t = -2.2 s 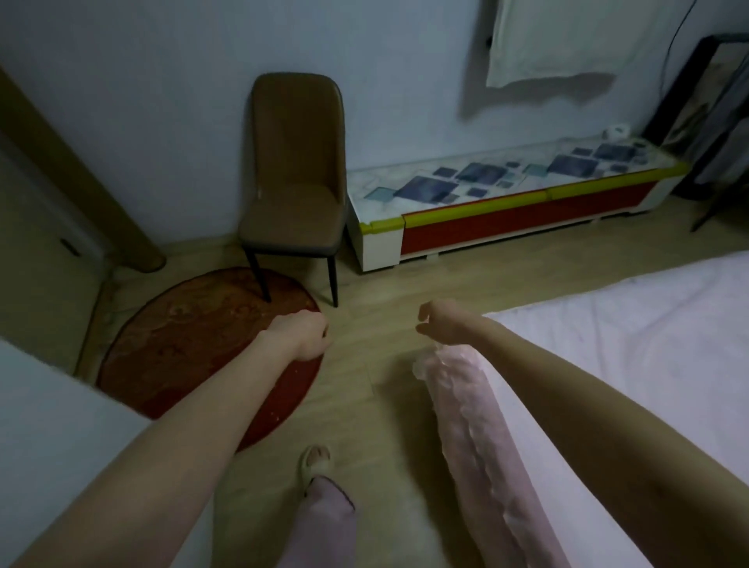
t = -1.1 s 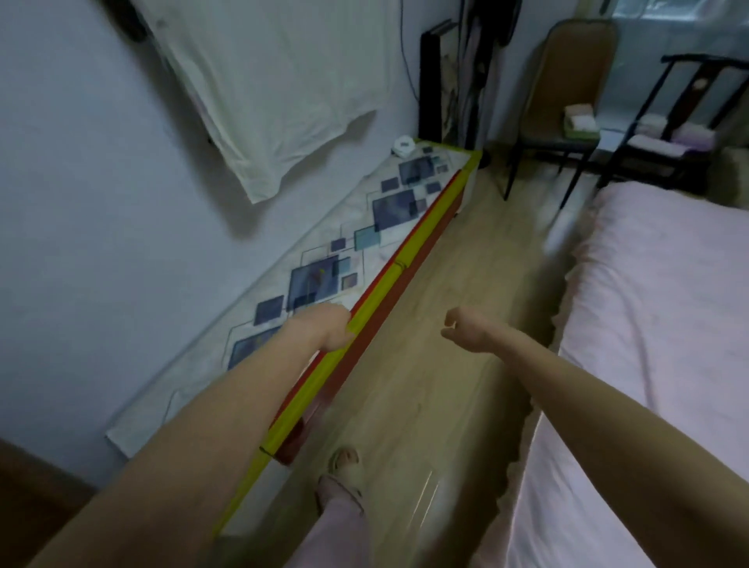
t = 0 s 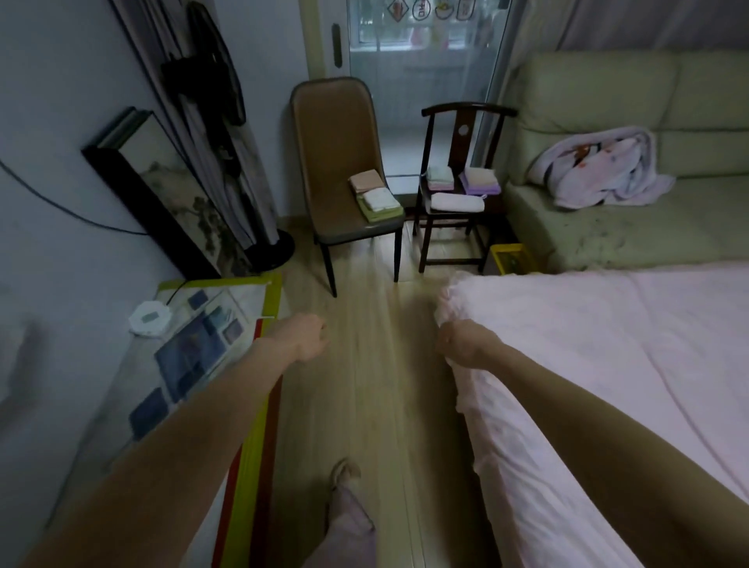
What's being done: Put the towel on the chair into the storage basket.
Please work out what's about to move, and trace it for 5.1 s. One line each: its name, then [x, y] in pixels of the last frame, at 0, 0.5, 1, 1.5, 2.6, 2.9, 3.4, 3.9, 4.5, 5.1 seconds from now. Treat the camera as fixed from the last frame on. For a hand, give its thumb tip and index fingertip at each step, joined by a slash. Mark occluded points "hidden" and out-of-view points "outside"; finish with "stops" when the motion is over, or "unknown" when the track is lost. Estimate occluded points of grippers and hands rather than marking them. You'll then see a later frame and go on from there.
folded white patterned and green towel stack: [380, 201] [380, 201] [380, 201] [379, 199] [353, 181] [351, 191] [351, 203] [367, 171] [446, 145] [521, 314]
folded peach and dark towel stack: [366, 182] [366, 182] [366, 182] [366, 182] [367, 179] [369, 188] [366, 188] [391, 163] [486, 156] [474, 379]
left hand: [332, 332]/[322, 325] [368, 204]/[361, 206] [371, 170]/[362, 178] [371, 193]/[354, 202] [349, 175]/[345, 177] [347, 180]/[343, 192] [345, 197]/[342, 203] [363, 159]/[356, 168] [446, 132]/[444, 138] [533, 287]/[534, 300]
right hand: [441, 339]/[442, 345] [436, 213]/[439, 219] [411, 171]/[415, 177] [387, 191]/[395, 193] [371, 170]/[381, 176] [368, 180]/[379, 187] [365, 177]/[375, 188] [390, 157]/[397, 154] [489, 147]/[502, 156] [474, 356]/[479, 383]

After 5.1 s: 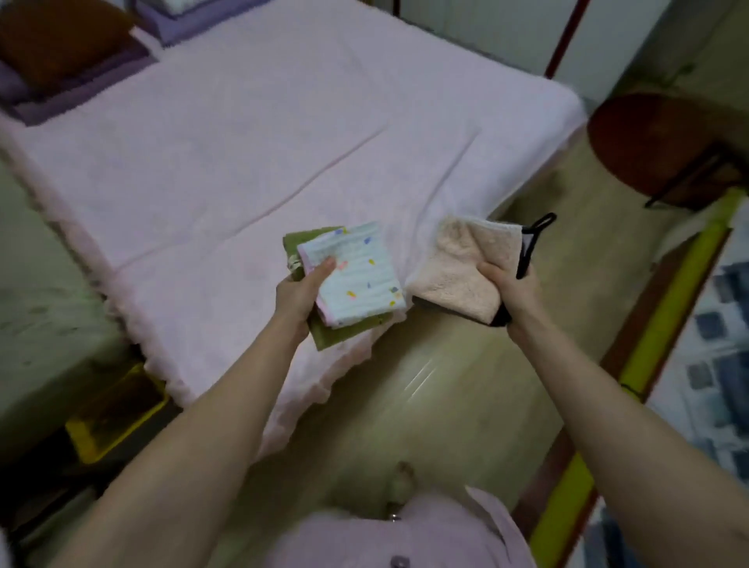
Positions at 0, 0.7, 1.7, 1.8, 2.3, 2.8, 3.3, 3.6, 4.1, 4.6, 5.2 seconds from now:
folded white patterned and green towel stack: [351, 278] [627, 98] outside outside outside outside outside outside outside outside outside
folded peach and dark towel stack: [470, 269] [721, 129] outside outside outside outside outside outside outside outside outside
left hand: [335, 264]/[329, 271] [645, 64]/[629, 76] outside outside outside outside outside outside outside outside outside
right hand: [477, 263]/[496, 247] [742, 117]/outside outside outside outside outside outside outside outside outside outside

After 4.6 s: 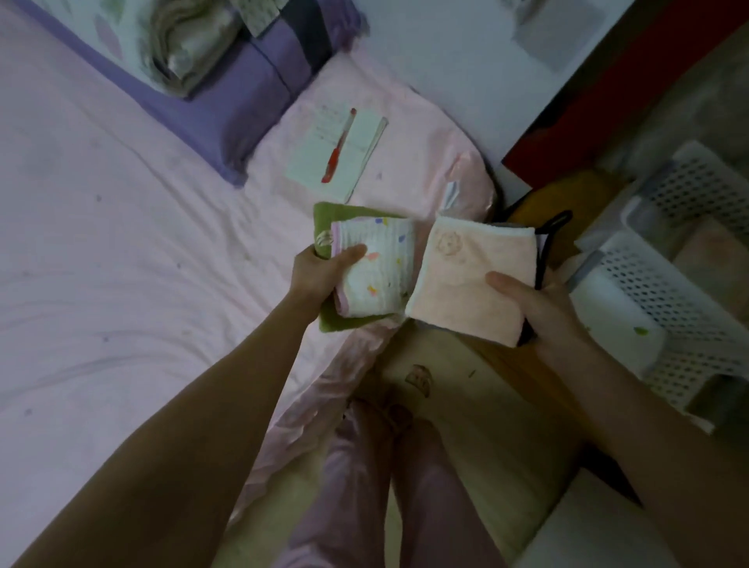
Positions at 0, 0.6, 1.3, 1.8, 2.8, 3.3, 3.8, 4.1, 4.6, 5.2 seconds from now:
folded white patterned and green towel stack: [370, 266] [336, 237] stops
folded peach and dark towel stack: [475, 280] [442, 248] outside outside outside [722, 267] [738, 263] stops
left hand: [366, 251]/[353, 250] [371, 193]/[342, 182] outside outside outside [704, 283]/[741, 230] [724, 211]/[736, 167] [680, 210]/[684, 159] [687, 214]/[687, 160] [678, 214]/[684, 163]
right hand: [488, 274]/[504, 252] [455, 242]/[468, 223] outside outside outside [696, 290]/outside [733, 252]/outside [663, 252]/[729, 211] [690, 236]/outside [660, 228]/outside

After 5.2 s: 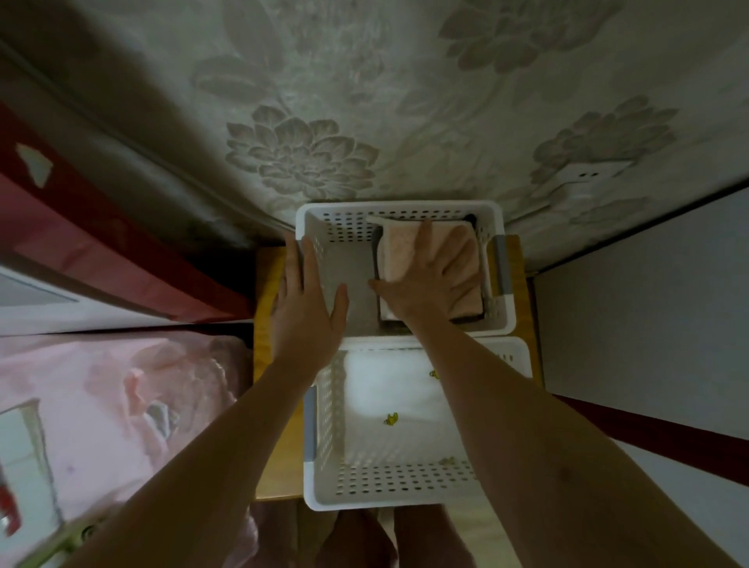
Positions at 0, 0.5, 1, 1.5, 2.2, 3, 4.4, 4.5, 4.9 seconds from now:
folded white patterned and green towel stack: [64, 546] [64, 546] [64, 546] outside outside [424, 428] [448, 449] [441, 440] [418, 414]
left hand: [344, 285]/[305, 239] [294, 354]/[270, 325] outside outside outside [378, 403]/[356, 396] [403, 399]/[397, 393] [399, 391]/[393, 388] [395, 388]/[362, 369]
right hand: [366, 276]/[432, 219] [369, 289]/[416, 239] outside/[126, 529] outside/[124, 546] outside/[149, 556] [468, 436]/[501, 383] [513, 424]/[483, 403] [477, 408]/[470, 395] [446, 374]/[460, 355]

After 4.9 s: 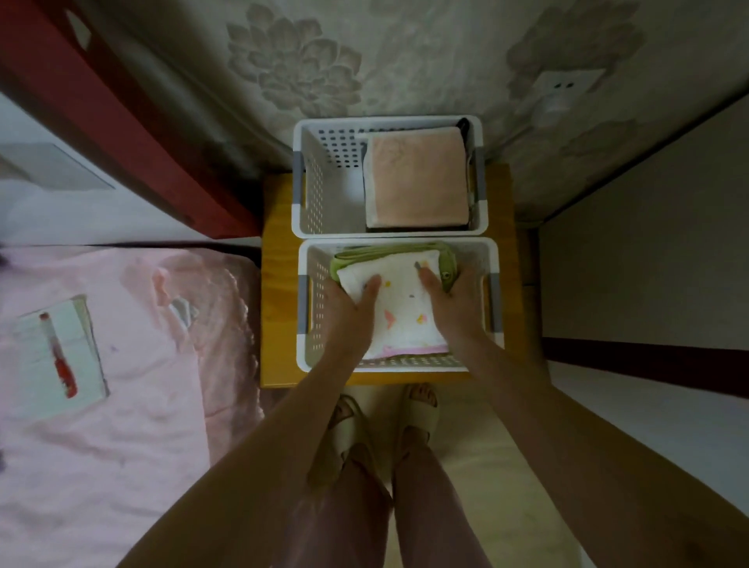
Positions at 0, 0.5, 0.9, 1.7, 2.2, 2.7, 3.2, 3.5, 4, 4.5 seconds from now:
left hand: [375, 275]/[349, 264] [365, 282]/[357, 286] [364, 284]/[346, 281] [311, 287]/[293, 267] [315, 287]/[293, 267] [318, 288]/[288, 263] [373, 275]/[360, 235] [376, 274]/[361, 234] [378, 330]/[374, 267] [374, 341]/[378, 268]
right hand: [421, 265]/[438, 257] [419, 278]/[446, 279] [436, 283]/[451, 278] [352, 349]/[340, 282] [348, 347]/[341, 275] [352, 351]/[346, 275] [407, 345]/[397, 272] [396, 344]/[400, 270] [399, 288]/[430, 258] [406, 323]/[427, 263]

